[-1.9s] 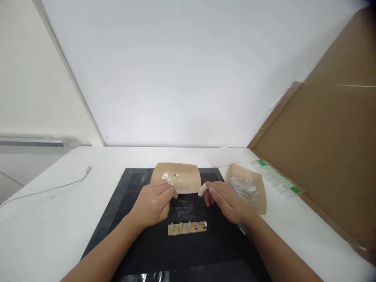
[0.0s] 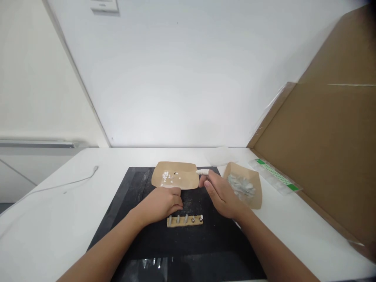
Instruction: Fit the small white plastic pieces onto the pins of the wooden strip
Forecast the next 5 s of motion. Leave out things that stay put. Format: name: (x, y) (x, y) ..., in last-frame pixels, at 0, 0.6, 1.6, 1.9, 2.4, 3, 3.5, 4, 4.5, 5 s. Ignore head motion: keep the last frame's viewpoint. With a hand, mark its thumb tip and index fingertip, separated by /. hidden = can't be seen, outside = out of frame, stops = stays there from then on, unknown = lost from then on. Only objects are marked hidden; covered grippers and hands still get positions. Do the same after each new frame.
brown paper tray with small white pieces: (176, 175) (176, 175) (176, 175) (176, 175) (177, 174) (178, 176) (180, 182) stops
left hand: (183, 207)/(181, 209) (180, 207)/(179, 210) (165, 172)/(165, 173) (166, 173)/(165, 176) (163, 172)/(166, 171) (171, 189)/(169, 193) (172, 195)/(170, 199) (172, 191)/(171, 194) stops
right hand: (206, 180)/(203, 186) (200, 184)/(203, 189) (200, 186)/(203, 189) (201, 186)/(203, 188) (200, 186)/(204, 188) (199, 183)/(210, 193) (215, 167)/(215, 176) (232, 164)/(236, 163) (245, 160)/(241, 167) (231, 177)/(236, 179)

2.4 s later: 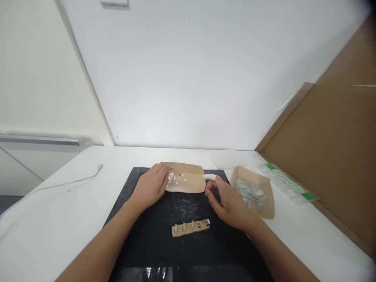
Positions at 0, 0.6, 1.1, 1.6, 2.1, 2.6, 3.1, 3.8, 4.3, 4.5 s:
brown paper tray with small white pieces: (183, 177) (184, 179) (187, 186) stops
left hand: (168, 175)/(172, 173) (177, 193)/(174, 197) (178, 200)/(176, 204) (178, 196)/(177, 198) (178, 194)/(176, 198) (179, 195)/(176, 199) (178, 190)/(174, 195) (178, 189)/(174, 194) (177, 189)/(177, 191) (178, 190)/(180, 192)
right hand: (208, 192)/(212, 193) (207, 188)/(218, 200) (225, 172)/(223, 182) (243, 169)/(247, 169) (255, 164)/(251, 172) (240, 182)/(244, 184) (243, 188)/(247, 191) (245, 183)/(247, 184) (246, 179)/(255, 189) (246, 177)/(255, 188)

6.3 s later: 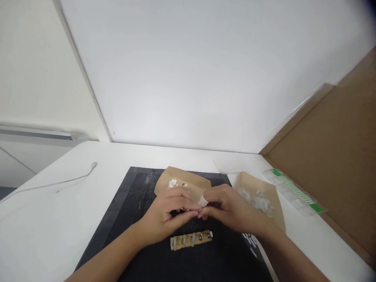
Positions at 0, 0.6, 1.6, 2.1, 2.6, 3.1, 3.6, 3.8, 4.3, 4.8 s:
translucent plastic nail tip: (199, 211) (196, 204) (197, 201) (195, 201) (196, 203) (194, 202) (197, 198) (196, 197) (199, 192) (198, 192)
left hand: (197, 212)/(204, 209) (194, 202)/(197, 205) (193, 203)/(198, 204) (190, 202)/(200, 198) (193, 200)/(196, 202) (193, 199)/(192, 205) (186, 194)/(187, 198) (180, 189)/(182, 190) (176, 184)/(178, 183) (175, 182)/(176, 182)
right hand: (199, 211)/(210, 221) (196, 205)/(198, 206) (197, 199)/(198, 201) (198, 201)/(200, 205) (196, 203)/(199, 204) (195, 203)/(196, 205) (198, 198)/(196, 201) (197, 198)/(196, 199) (202, 193)/(200, 192) (204, 193)/(202, 195)

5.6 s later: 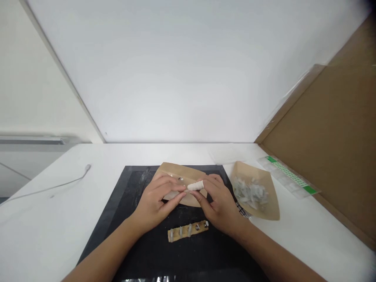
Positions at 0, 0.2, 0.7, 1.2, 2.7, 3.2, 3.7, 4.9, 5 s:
black nail file: hidden hidden hidden hidden (134, 186) (172, 165) (184, 173) (187, 186) (187, 186)
translucent plastic nail tip: (187, 190) (188, 192) (188, 196) (194, 185) (193, 186) (196, 186) (201, 183) (200, 181) (199, 181)
left hand: (183, 192)/(188, 189) (183, 194)/(187, 192) (184, 196)/(188, 196) (146, 176)/(145, 177) (123, 192)/(123, 194) (168, 171)/(163, 157) (175, 182)/(179, 177) (189, 189)/(195, 193) (188, 188)/(194, 192)
right hand: (194, 190)/(194, 192) (194, 190)/(194, 195) (193, 194)/(194, 199) (197, 184)/(202, 190) (196, 185)/(200, 189) (200, 183)/(203, 189) (206, 182)/(207, 188) (205, 179)/(210, 192) (202, 180)/(207, 193)

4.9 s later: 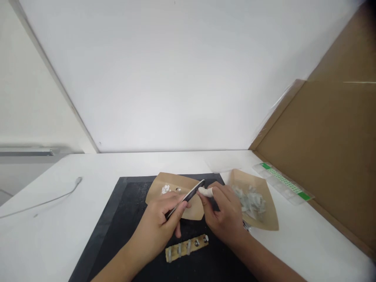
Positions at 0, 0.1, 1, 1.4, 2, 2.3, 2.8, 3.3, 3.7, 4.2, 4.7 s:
black nail file: (186, 199) (185, 198) (181, 196) (178, 194) (180, 194) (178, 193) (179, 193) (180, 195) (179, 193) (174, 188) (178, 189)
translucent plastic nail tip: (198, 193) (197, 193) (188, 193) (185, 191) (189, 184) (183, 193) (183, 194) (187, 192) (187, 191) (188, 192) (187, 202)
left hand: (187, 202)/(194, 205) (186, 200)/(192, 205) (182, 199)/(188, 205) (178, 197)/(184, 207) (178, 197)/(183, 207) (178, 197)/(183, 207) (178, 197)/(184, 206) (179, 199)/(185, 205) (178, 196)/(185, 203) (173, 194)/(174, 178) (184, 197)/(186, 205)
right hand: (203, 190)/(209, 204) (201, 191)/(205, 205) (194, 189)/(199, 202) (192, 187)/(196, 199) (192, 186)/(197, 198) (189, 189)/(195, 201) (189, 188)/(196, 201) (191, 188)/(197, 200) (189, 189)/(192, 197) (187, 192)/(191, 196) (197, 198)/(193, 206)

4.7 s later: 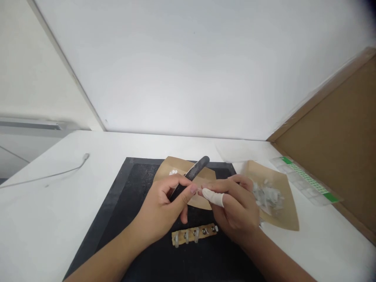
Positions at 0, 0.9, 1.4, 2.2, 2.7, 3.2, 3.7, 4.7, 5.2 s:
black nail file: (189, 177) (189, 178) (195, 183) (196, 184) (194, 183) (197, 178) (193, 181) (195, 182) (196, 182)
translucent plastic nail tip: (199, 191) (204, 188) (197, 184) (205, 172) (199, 181) (205, 178) (196, 181) (197, 182) (200, 172)
left hand: (197, 187)/(198, 194) (187, 185)/(192, 164) (191, 190)/(203, 181) (191, 194)/(205, 181) (191, 191)/(204, 183) (195, 191)/(198, 173) (192, 189)/(198, 196) (194, 191)/(202, 187) (197, 192)/(202, 185)
right hand: (211, 188)/(207, 197) (208, 187)/(210, 193) (202, 183)/(205, 194) (208, 174)/(212, 185) (204, 178)/(210, 190) (209, 178)/(211, 185) (201, 179)/(208, 194) (201, 178)/(211, 192) (204, 175)/(215, 191)

